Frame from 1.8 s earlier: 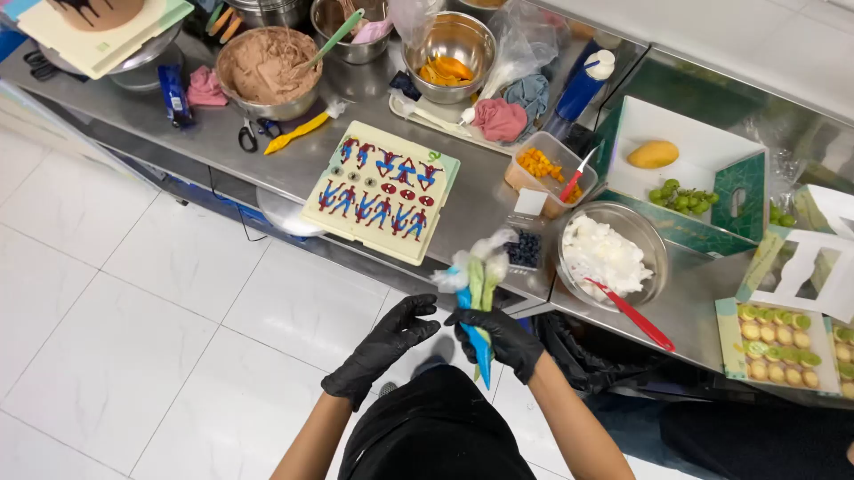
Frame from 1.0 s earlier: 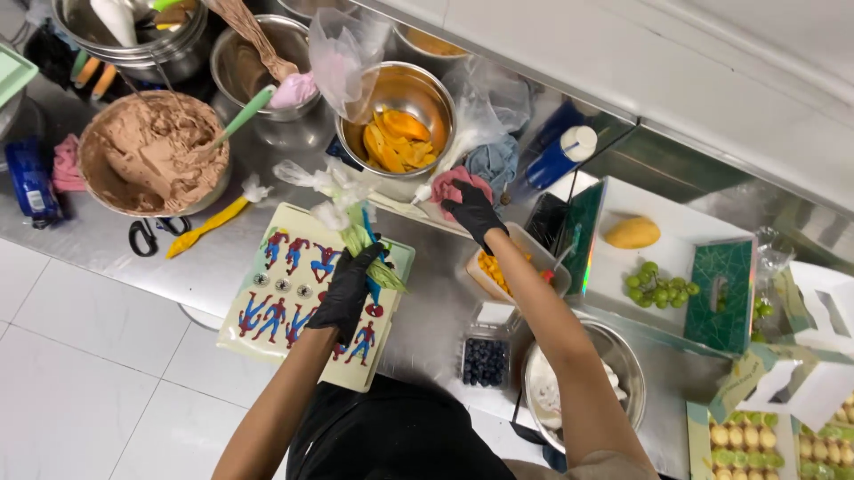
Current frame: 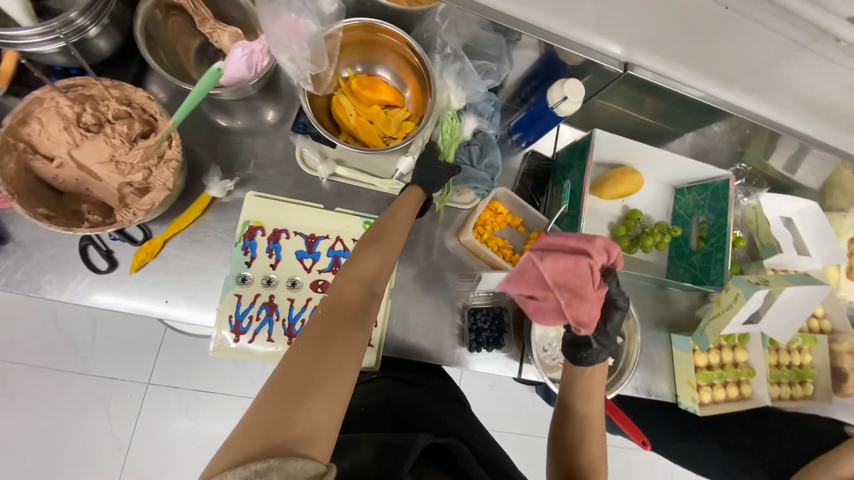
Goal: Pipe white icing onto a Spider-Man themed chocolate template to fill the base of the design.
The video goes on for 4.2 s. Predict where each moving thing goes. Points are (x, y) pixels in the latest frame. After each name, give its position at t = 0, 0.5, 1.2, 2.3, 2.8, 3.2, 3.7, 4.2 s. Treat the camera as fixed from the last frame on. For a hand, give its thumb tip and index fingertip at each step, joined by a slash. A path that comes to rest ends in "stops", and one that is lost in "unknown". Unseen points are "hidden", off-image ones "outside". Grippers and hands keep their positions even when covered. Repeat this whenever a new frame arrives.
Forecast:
bunch of blue and green piping bags: (448, 144) (445, 165) (445, 165) hidden hidden hidden hidden hidden
pink cloth: (560, 277) (464, 288) (475, 294) hidden hidden hidden hidden hidden
left hand: (461, 168)/(435, 139) (458, 266)/(483, 271) (493, 279)/(499, 254) outside outside outside unknown
right hand: (617, 271)/(603, 253) (493, 294)/(496, 268) (493, 278)/(489, 256) (294, 474)/(276, 473) outside outside outside unknown

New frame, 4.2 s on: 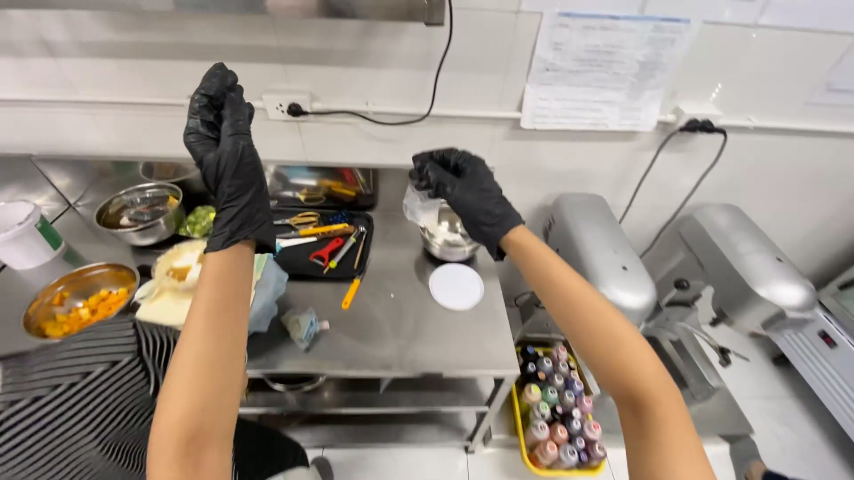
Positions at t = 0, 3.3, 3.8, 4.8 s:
piping bag of white icing: hidden hidden (570, 414) outside
left hand: (238, 94)/(223, 74) (407, 34)/outside (516, 312)/(550, 355) outside

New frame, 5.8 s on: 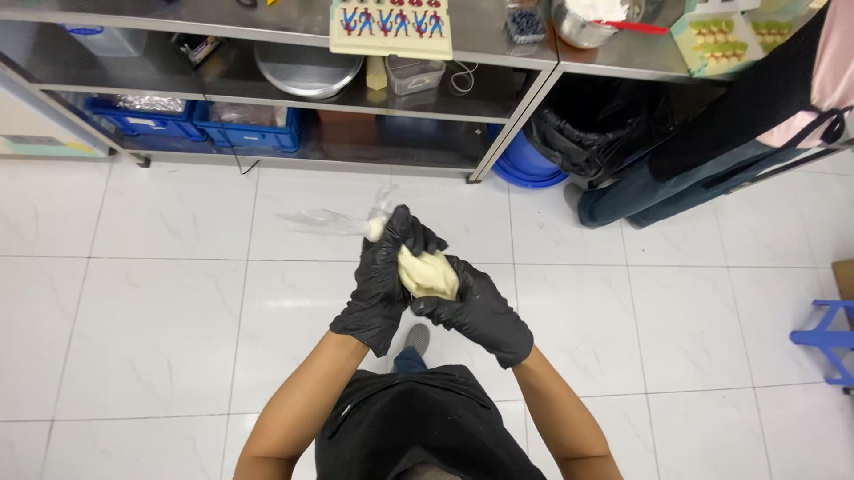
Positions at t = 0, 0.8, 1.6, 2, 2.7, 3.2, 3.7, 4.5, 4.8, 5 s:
piping bag of white icing: (424, 271) outside outside outside outside outside outside outside outside outside
left hand: (403, 215)/(406, 239) outside outside outside outside outside outside outside outside outside
right hand: (417, 298)/(420, 281) (448, 18)/(456, 3) outside outside outside outside outside outside outside outside

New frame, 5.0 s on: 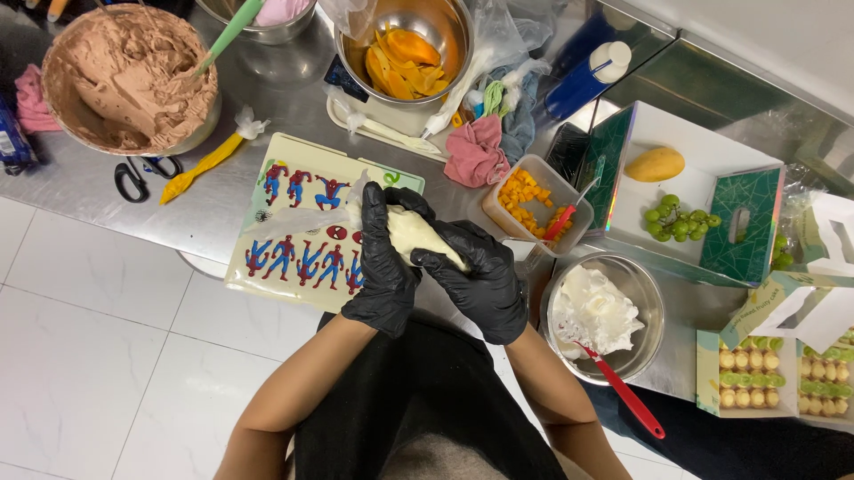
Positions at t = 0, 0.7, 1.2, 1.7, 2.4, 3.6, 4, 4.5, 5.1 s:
piping bag of white icing: (418, 236) (417, 245) (407, 247) (386, 252) (395, 242) (401, 264) (403, 269) (347, 281) (50, 321)
left hand: (373, 201)/(400, 196) (382, 221)/(391, 213) (358, 219)/(376, 217) (329, 200)/(357, 214) (327, 186)/(388, 182) (368, 207)/(397, 200) (346, 220)/(402, 209) (263, 273)/(333, 249) outside/(10, 286)
right hand: (420, 264)/(430, 232) (423, 266)/(431, 244) (427, 268)/(425, 250) (446, 294)/(427, 265) (447, 266)/(443, 252) (434, 284)/(447, 271) (454, 296)/(471, 289) (427, 291)/(424, 265) (185, 223)/(182, 218)

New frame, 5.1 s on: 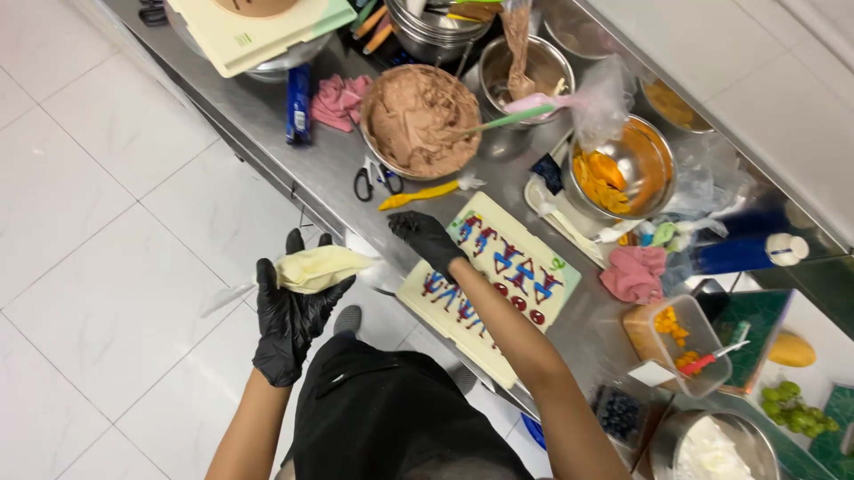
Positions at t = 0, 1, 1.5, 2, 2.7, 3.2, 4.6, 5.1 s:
piping bag of white icing: (318, 268) (302, 191) (448, 271) (552, 361) (537, 396) outside outside outside
black-handled scissors: (375, 176) (391, 233) (494, 346) (589, 461) (617, 387) (628, 475) hidden hidden
left hand: (260, 260)/(299, 229) (299, 207)/(288, 164) (441, 283)/(457, 243) (543, 365)/(557, 342) (536, 383)/(543, 391) outside outside unknown
right hand: (396, 229)/(390, 223) (383, 259)/(381, 229) (452, 363)/(494, 327) (548, 463)/(577, 444) (587, 413)/(581, 388) outside outside outside

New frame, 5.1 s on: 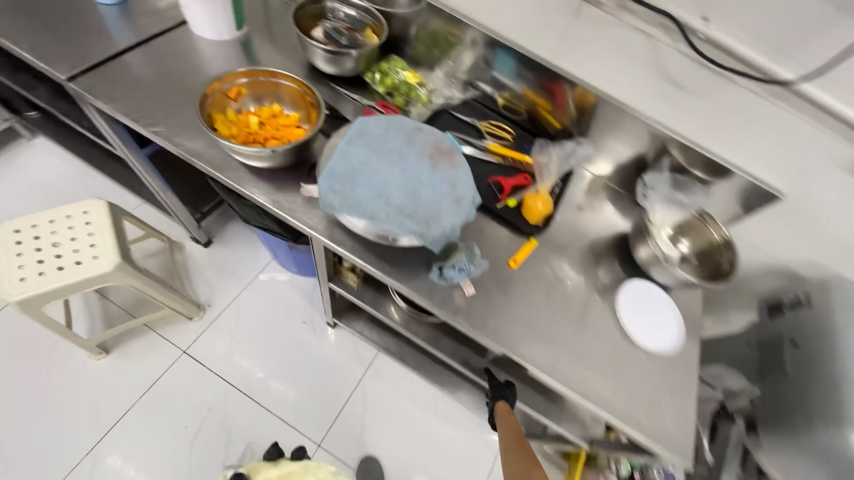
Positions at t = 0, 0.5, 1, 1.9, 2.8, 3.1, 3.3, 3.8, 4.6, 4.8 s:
piping bag of white icing: outside outside (272, 449) outside outside outside outside outside outside outside
clear empty piping bag: hidden hidden (412, 433) outside outside outside outside outside outside outside

